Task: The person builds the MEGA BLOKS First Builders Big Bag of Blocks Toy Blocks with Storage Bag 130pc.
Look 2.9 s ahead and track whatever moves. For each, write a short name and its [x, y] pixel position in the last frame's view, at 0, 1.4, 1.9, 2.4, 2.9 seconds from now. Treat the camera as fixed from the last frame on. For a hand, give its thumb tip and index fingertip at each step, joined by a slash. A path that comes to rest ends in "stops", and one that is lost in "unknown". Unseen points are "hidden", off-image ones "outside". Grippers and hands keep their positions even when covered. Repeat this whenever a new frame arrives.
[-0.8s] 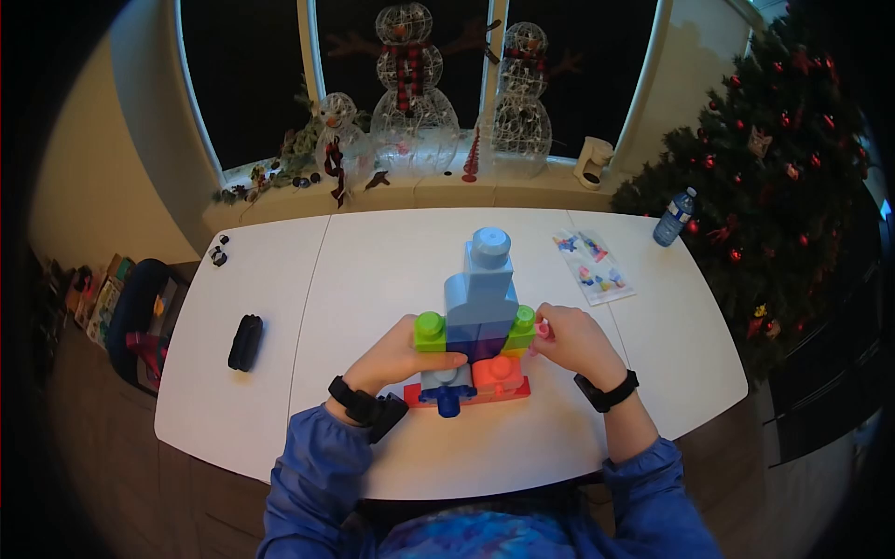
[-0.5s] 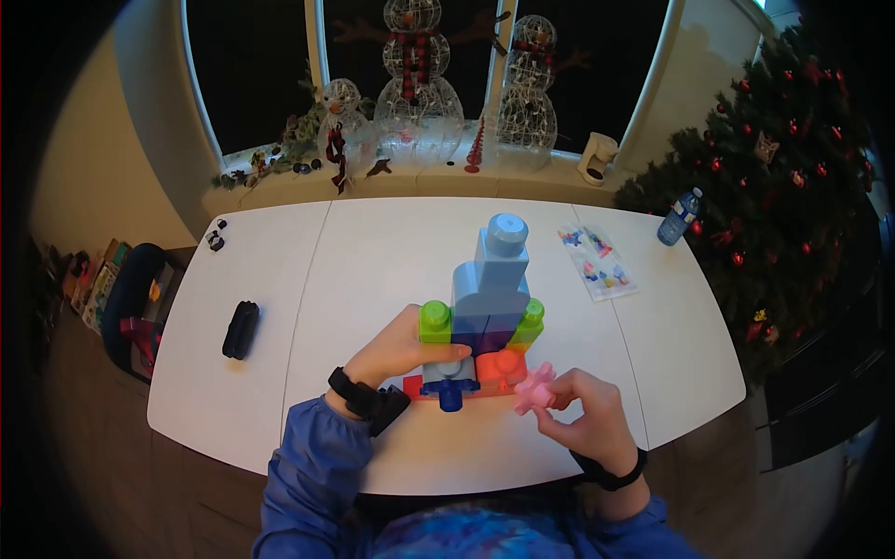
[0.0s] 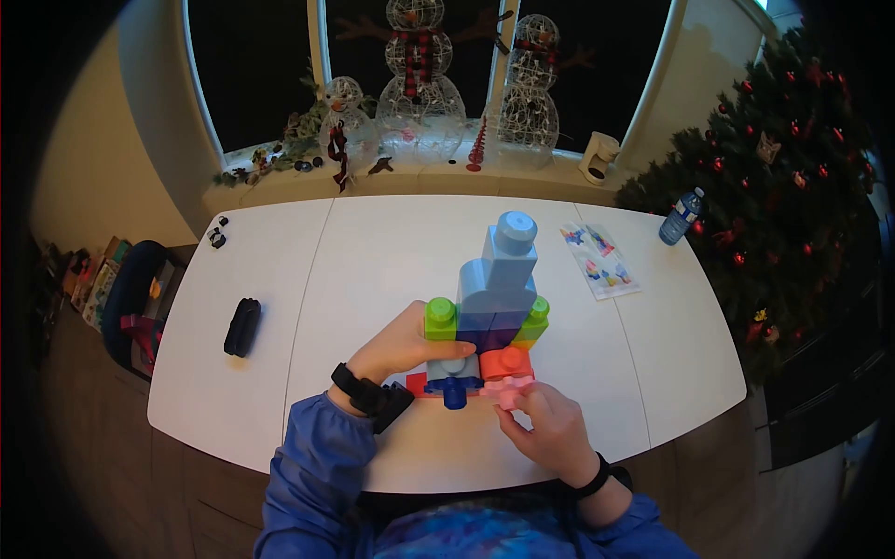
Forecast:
multicolored toy block tower: [488, 323] [474, 266] stops
pink flower-shaped toy block: [506, 391] [497, 318] stops
left hand: [471, 348]/[474, 331] [432, 275]/[428, 247] [431, 276]/[430, 249] [228, 351]/[200, 303] [142, 384]/[129, 357]
right hand: [505, 407]/[520, 405] [514, 268]/[521, 243] [514, 271]/[520, 246] [721, 327]/[736, 294] [775, 355]/[783, 336]

